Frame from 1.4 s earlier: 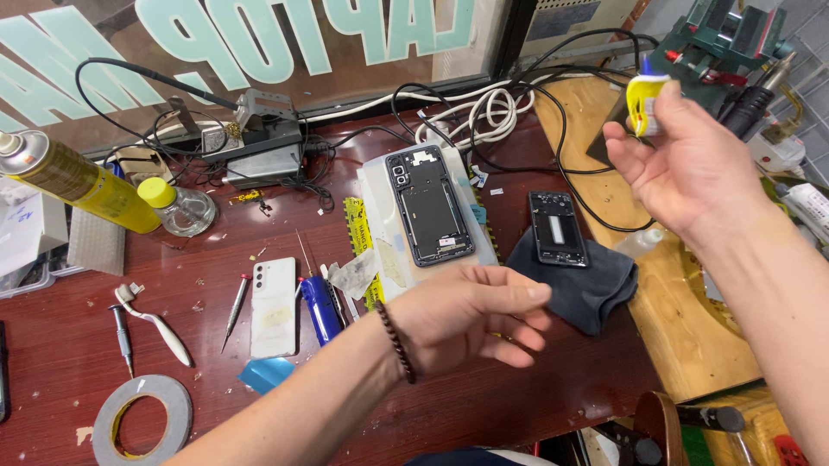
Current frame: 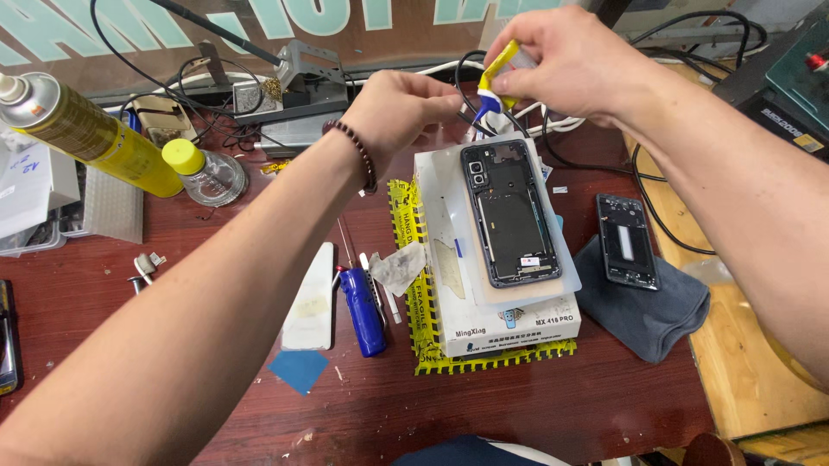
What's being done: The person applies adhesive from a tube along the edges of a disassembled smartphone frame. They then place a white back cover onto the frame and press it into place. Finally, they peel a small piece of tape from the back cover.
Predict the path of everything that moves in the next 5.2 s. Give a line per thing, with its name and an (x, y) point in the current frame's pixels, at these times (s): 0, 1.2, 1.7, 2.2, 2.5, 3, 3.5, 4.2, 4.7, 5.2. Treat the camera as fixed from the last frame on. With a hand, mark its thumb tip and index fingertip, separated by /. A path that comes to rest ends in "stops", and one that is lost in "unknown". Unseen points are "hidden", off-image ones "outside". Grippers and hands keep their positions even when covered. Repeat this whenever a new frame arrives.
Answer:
yellow glue tube with blue nozzle: (500, 78) (475, 103) (480, 100) (488, 101) (495, 101) (501, 99) (517, 99) (530, 98) (534, 100) (570, 1)
left hand: (460, 103)/(461, 108) (463, 118)/(460, 117) (466, 119)/(464, 118) (471, 120)/(467, 115) (476, 118)/(473, 115) (481, 116)/(478, 113) (490, 116)/(486, 112) (502, 117)/(498, 113) (505, 119)/(501, 114) (498, 28)/(500, 27)
right hand: (495, 88)/(487, 70) (460, 116)/(464, 97) (466, 114)/(467, 97) (474, 114)/(473, 95) (476, 111)/(476, 93) (482, 110)/(482, 92) (493, 110)/(492, 94) (507, 108)/(508, 92) (513, 109)/(511, 94) outside

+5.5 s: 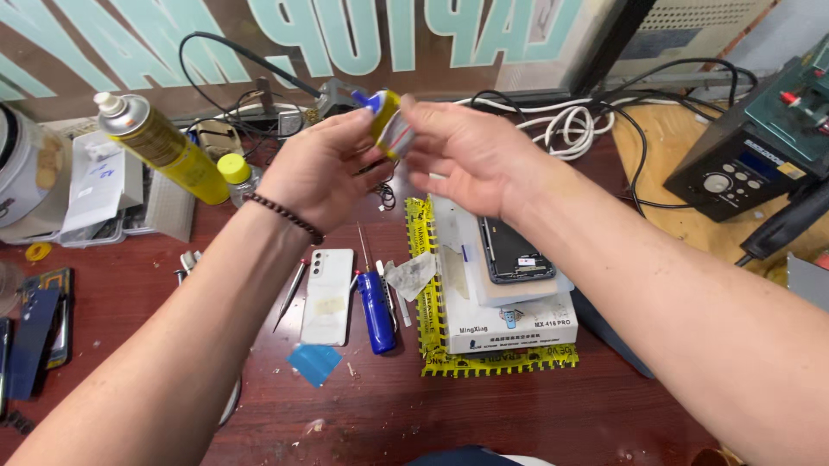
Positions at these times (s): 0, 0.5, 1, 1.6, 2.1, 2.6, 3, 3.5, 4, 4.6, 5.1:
yellow glue tube with blue nozzle: (387, 122) (270, 259) (262, 266) stops
white phone back cover: (328, 296) (328, 296) (328, 296) (328, 296) (328, 296) (328, 296) (328, 296) (327, 297) (324, 281) (579, 239) (526, 210)
left hand: (360, 116)/(372, 115) (264, 240)/(264, 248) (326, 271)/(334, 266) (443, 220)/(440, 222) (472, 229)/(458, 227) (462, 235)/(460, 239) (380, 256)/(367, 254) (350, 290)/(306, 274) (311, 259)/(304, 259) (485, 202)/(472, 199) (474, 162)/(473, 162)
right hand: (414, 110)/(411, 108) (489, 140)/(482, 138) (518, 180)/(507, 170) (608, 206)/(605, 212) (587, 206)/(576, 218) (613, 210)/(602, 219) (615, 202)/(609, 198) (595, 197)/(588, 193) (636, 185)/(635, 180) (499, 247)/(532, 202) (490, 236)/(529, 204)

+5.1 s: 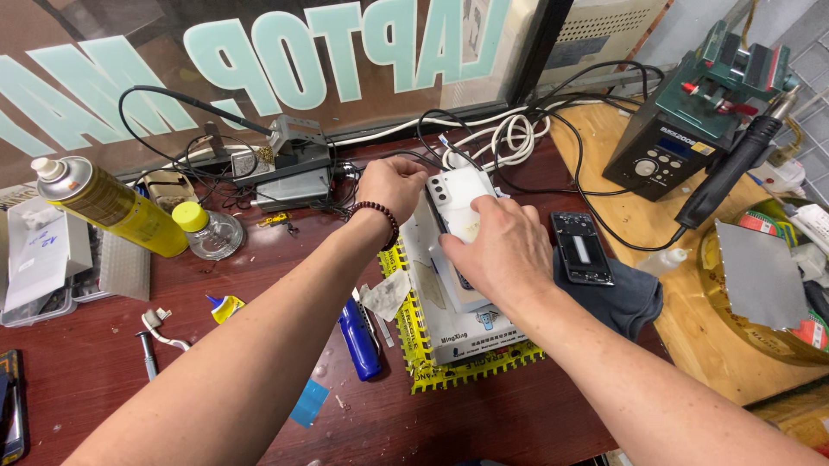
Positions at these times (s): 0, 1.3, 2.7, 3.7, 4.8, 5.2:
black smartphone frame with cameras: (438, 223) (438, 223) (467, 229) (488, 191) (515, 182) (514, 177)
white phone back cover: (461, 211) (466, 211) (487, 232) (523, 191) (545, 184) (535, 172)
left hand: (422, 177)/(421, 176) (428, 186)/(428, 185) (435, 230)/(422, 223) (453, 201)/(452, 201) (451, 179)/(452, 181) (391, 117)/(400, 115)
right hand: (446, 242)/(476, 207) (440, 260)/(475, 228) (469, 235)/(489, 233) (488, 184)/(481, 188) (502, 191)/(483, 172) (521, 199)/(494, 162)

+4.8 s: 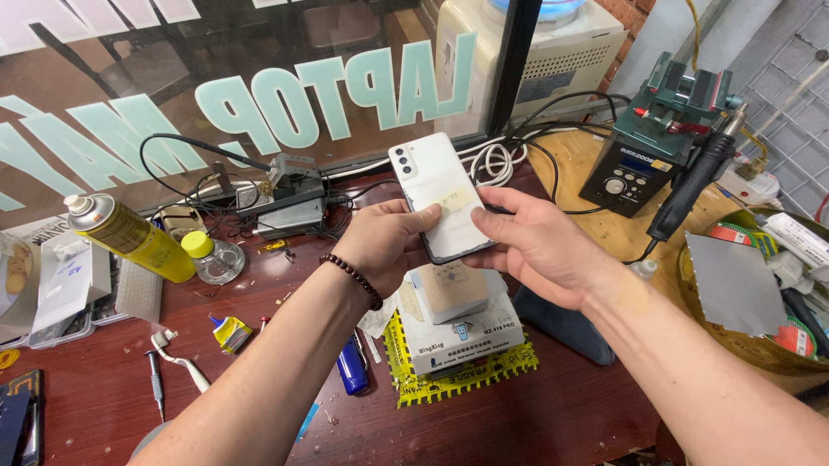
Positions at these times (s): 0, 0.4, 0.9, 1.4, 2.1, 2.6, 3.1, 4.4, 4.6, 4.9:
black smartphone frame with cameras: (442, 201) (435, 202) (454, 210) (457, 223) (439, 264) (440, 264) (439, 259) (455, 214) (459, 210) (461, 207)
white phone back cover: (442, 198) (436, 199) (453, 206) (457, 219) (438, 261) (438, 263) (437, 259) (454, 218) (458, 217) (460, 214)
left hand: (434, 207)/(437, 209) (376, 154)/(387, 152) (388, 186)/(408, 181) (397, 207)/(412, 208) (439, 237)/(439, 241) (447, 230)/(446, 232) (441, 227)/(443, 225) (453, 191)/(457, 171) (461, 197)/(455, 171) (457, 180)/(458, 170)
right hand: (478, 215)/(463, 199) (495, 222)/(473, 190) (536, 178)/(500, 165) (521, 185)/(496, 187) (494, 202)/(478, 220) (487, 202)/(476, 212) (489, 201)/(482, 207) (480, 178)/(468, 163) (482, 174)/(475, 156) (482, 180)/(482, 165)

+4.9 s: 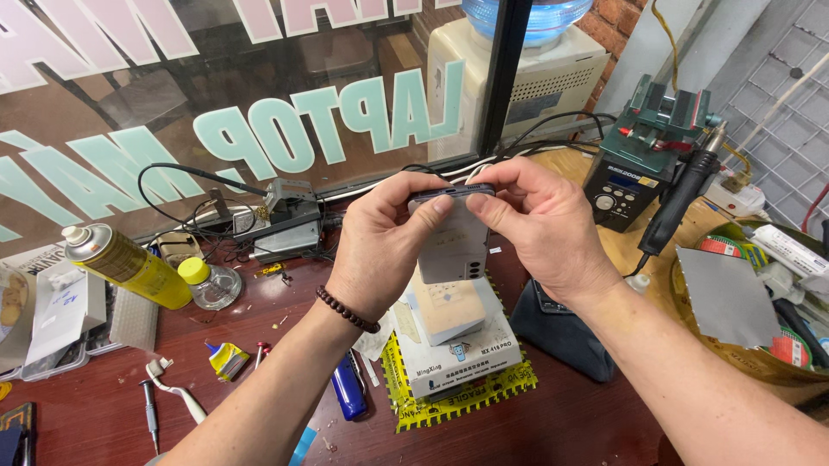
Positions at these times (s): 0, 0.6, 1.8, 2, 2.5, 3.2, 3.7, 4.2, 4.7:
black smartphone frame with cameras: (452, 230) (458, 229) (432, 251) (441, 254) (450, 257) (466, 255) (446, 265) (401, 282) (401, 282)
white phone back cover: (452, 236) (458, 237) (433, 255) (441, 258) (450, 259) (464, 252) (446, 261) (400, 279) (400, 279)
left hand: (448, 203)/(449, 193) (450, 212)/(452, 193) (443, 209)/(441, 196) (444, 212)/(439, 189) (442, 209)/(443, 201) (437, 265)/(452, 260) (412, 278)/(409, 269) (385, 274)/(379, 283) (207, 383)/(189, 382)
right hand: (473, 202)/(472, 187) (473, 202)/(473, 178) (465, 204)/(460, 190) (469, 204)/(464, 186) (474, 202)/(471, 186) (518, 213)/(507, 210) (496, 241)/(493, 246) (476, 227)/(486, 220) (322, 288)/(320, 289)

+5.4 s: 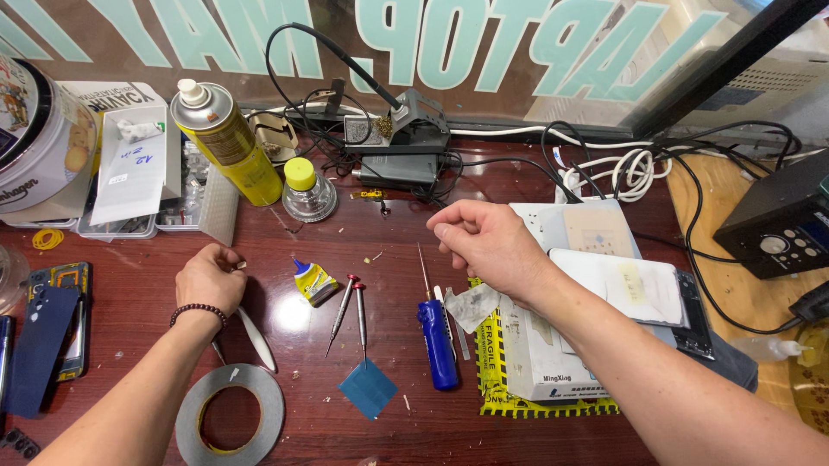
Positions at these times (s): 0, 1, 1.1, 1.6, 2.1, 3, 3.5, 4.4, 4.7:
small SIM tray with tape: (241, 264) (433, 234) (459, 224) (600, 235) (646, 233) (660, 244) (756, 256) (763, 270) (743, 267)
left hand: (240, 271)/(236, 262) (397, 205)/(409, 206) (409, 197)/(422, 198) (468, 194)/(471, 195) (500, 185)/(498, 196) (497, 205)/(498, 209) (522, 198)/(524, 197) (528, 208)/(524, 197) (523, 208)/(520, 198)
right hand: (438, 231)/(429, 230) (410, 231)/(410, 206) (425, 221)/(419, 198) (494, 204)/(484, 189) (521, 200)/(511, 186) (528, 215)/(521, 195) (586, 197)/(576, 188) (571, 205)/(557, 192) (567, 208)/(551, 194)

